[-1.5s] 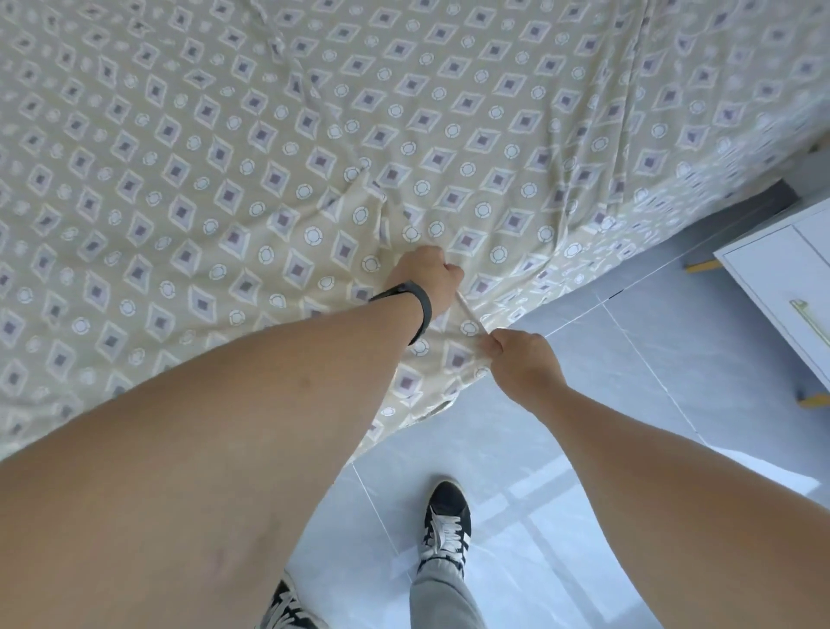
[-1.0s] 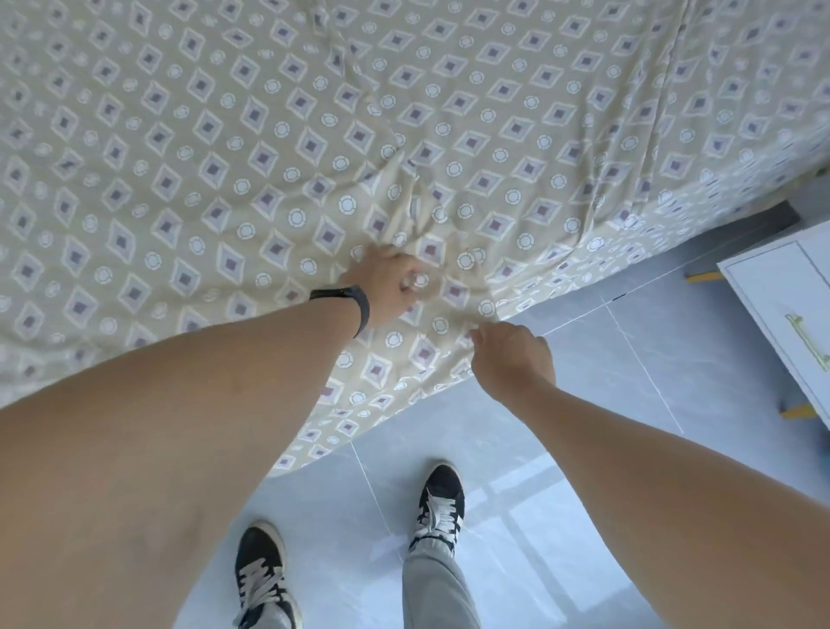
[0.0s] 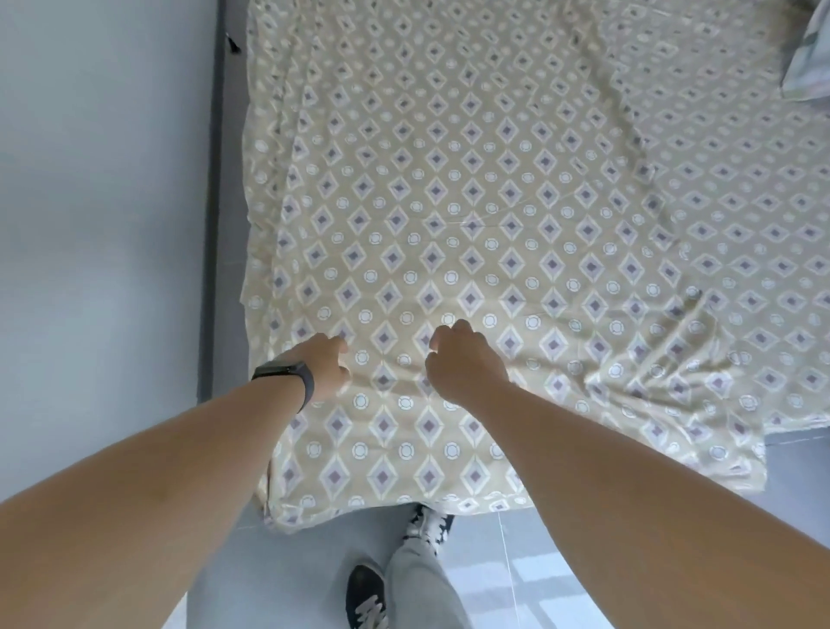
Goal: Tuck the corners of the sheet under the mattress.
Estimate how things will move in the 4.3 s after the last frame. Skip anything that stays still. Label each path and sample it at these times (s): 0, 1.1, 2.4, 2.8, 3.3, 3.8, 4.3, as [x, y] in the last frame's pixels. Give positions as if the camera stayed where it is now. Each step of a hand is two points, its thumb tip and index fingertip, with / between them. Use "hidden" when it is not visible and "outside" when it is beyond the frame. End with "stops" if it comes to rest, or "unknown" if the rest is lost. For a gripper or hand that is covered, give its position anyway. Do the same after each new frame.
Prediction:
folded beige diamond-patterned quilt: [454, 220] [430, 174] [420, 99] [420, 99] [420, 99] [420, 99] [398, 128]
left hand: [341, 364]/[342, 342] [259, 203]/[250, 209] outside outside outside [264, 97]/[275, 107] [275, 117]/[273, 126]
right hand: [443, 351]/[436, 343] [290, 224]/[294, 228] outside outside outside [274, 110]/[271, 113] [263, 162]/[271, 167]

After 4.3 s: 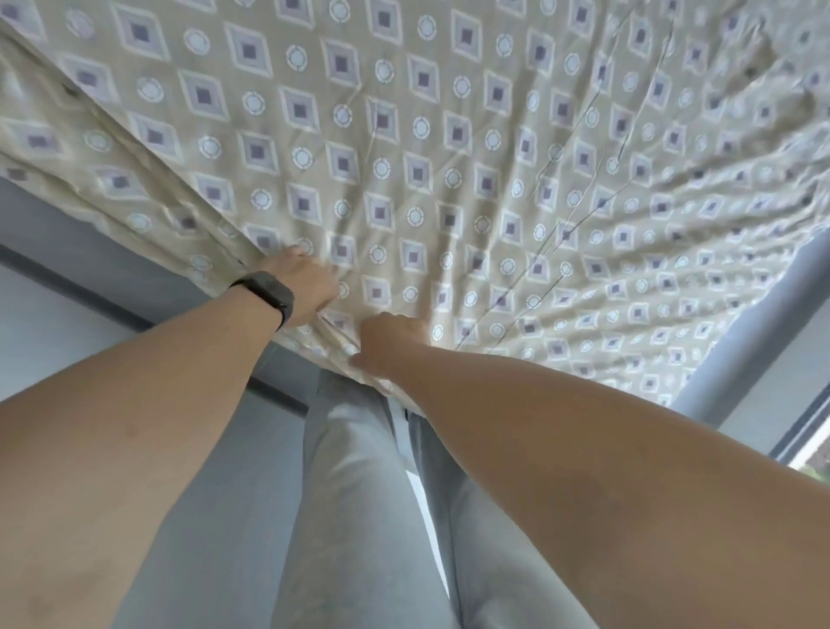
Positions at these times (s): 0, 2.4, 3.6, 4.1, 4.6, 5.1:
folded beige diamond-patterned quilt: [415, 143] outside outside outside [406, 108] [406, 108]
left hand: [297, 291]/[312, 305] outside outside outside outside unknown
right hand: [358, 351]/[377, 351] [7, 14]/[37, 28] outside outside outside unknown

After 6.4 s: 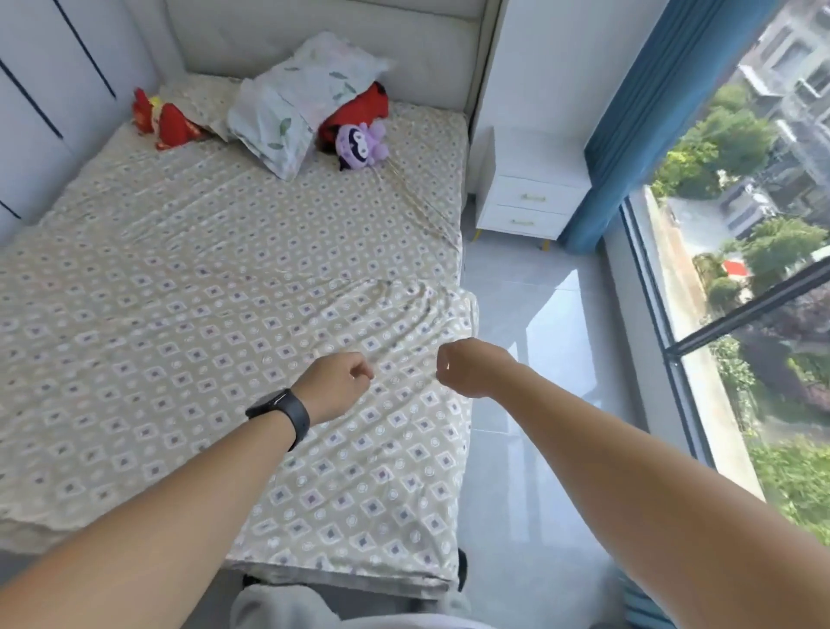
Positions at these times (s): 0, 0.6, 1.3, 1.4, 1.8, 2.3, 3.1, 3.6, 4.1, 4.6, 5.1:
folded beige diamond-patterned quilt: [207, 383] [207, 383] [207, 383] [207, 383] [207, 383] [207, 383] [393, 313] [390, 296] [390, 296] [390, 296] hidden
beige diamond-patterned bed sheet: [272, 214] [272, 214] [272, 214] [272, 214] [272, 214] [272, 214] [272, 214] [272, 214] [272, 214] [272, 214] [401, 166]
left hand: [365, 373]/[373, 378] [464, 381]/[470, 384] [541, 324]/[551, 333] [539, 329]/[546, 338] [511, 289]/[509, 289] [456, 330]/[443, 329] [461, 339]/[463, 337] [476, 284]/[473, 290] [471, 182]/[475, 186] [434, 173]/[434, 177] [444, 171]/[442, 172]
right hand: [448, 368]/[449, 372] [517, 351]/[516, 353] [561, 277]/[555, 283] [561, 283]/[557, 287] [511, 248]/[513, 250] [453, 289]/[447, 281] [463, 289]/[468, 295] [465, 249]/[465, 249] [478, 157]/[483, 155] [451, 149]/[448, 152] [445, 147]/[445, 149]

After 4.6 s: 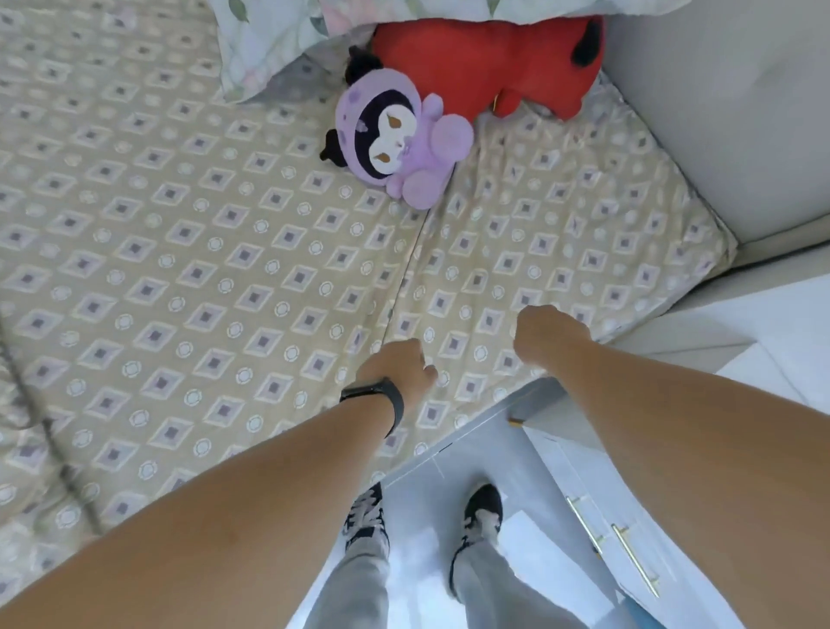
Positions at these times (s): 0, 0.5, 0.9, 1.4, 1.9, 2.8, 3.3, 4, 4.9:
beige diamond-patterned bed sheet: [285, 253] [426, 260] [432, 266] [466, 268] [479, 254] [525, 219] stops
left hand: [425, 362]/[419, 367] [516, 342]/[509, 339] [553, 353]/[550, 355] [587, 364]/[585, 361] [598, 290]/[596, 237] [645, 305]/[652, 233] stops
right hand: [542, 343]/[533, 339] [586, 295]/[583, 298] [605, 289]/[604, 297] [632, 294]/[641, 302] [662, 247]/[661, 254] [734, 244]/[723, 244] [722, 264]/[721, 257] [719, 238]/[719, 238] [720, 219]/[706, 219]

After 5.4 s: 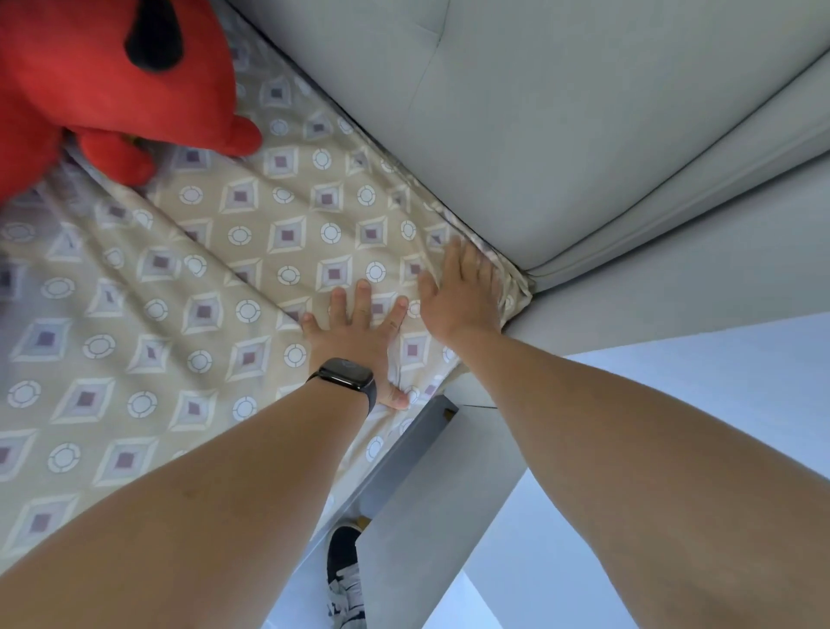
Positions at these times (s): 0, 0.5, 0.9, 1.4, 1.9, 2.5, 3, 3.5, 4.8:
beige diamond-patterned bed sheet: [214, 305] [219, 300] [224, 286] [229, 305] [257, 359] [242, 377] [239, 376] outside outside
left hand: [410, 399]/[401, 291] [386, 305]/[369, 282] [383, 293]/[384, 285] [332, 290]/[336, 280] [222, 336]/[161, 267] [208, 387]/[107, 302] [205, 386]/[127, 308] outside/[131, 557] unknown
right hand: [432, 271]/[462, 239] [453, 260]/[498, 244] [445, 266]/[458, 271] [386, 229]/[395, 220] [409, 231]/[418, 207] [334, 167]/[355, 147] [358, 193]/[368, 157] [242, 552]/[227, 496] unknown

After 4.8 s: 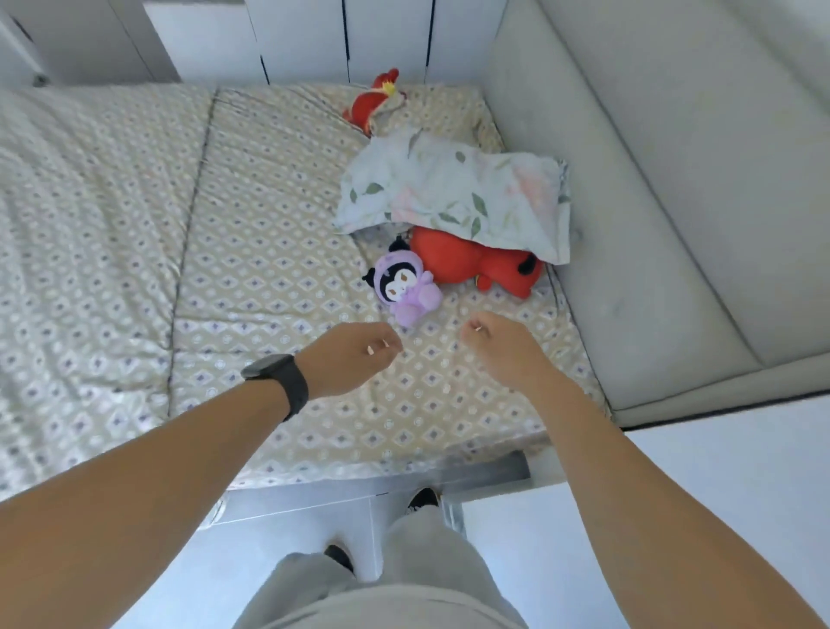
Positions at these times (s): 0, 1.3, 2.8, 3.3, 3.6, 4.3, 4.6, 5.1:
folded beige diamond-patterned quilt: [84, 279] [84, 279] [84, 279] [84, 279] [47, 385] [15, 391] [18, 386] [13, 384]
beige diamond-patterned bed sheet: [337, 279] [337, 279] [334, 337] [333, 327] [337, 331] [326, 329] [322, 333] [320, 336]
left hand: [393, 347]/[400, 351] [157, 439]/[172, 428] [172, 489]/[189, 463] [165, 489]/[179, 485] [166, 524]/[175, 511] [109, 467]/[114, 462] [102, 492]/[122, 461] [102, 478]/[122, 471]
right hand: [466, 327]/[468, 341] [229, 417]/[231, 417] [295, 477]/[283, 468] [280, 461]/[276, 461] [257, 463]/[258, 465] [137, 480]/[138, 471] [133, 480]/[141, 475] [151, 491]/[146, 490]

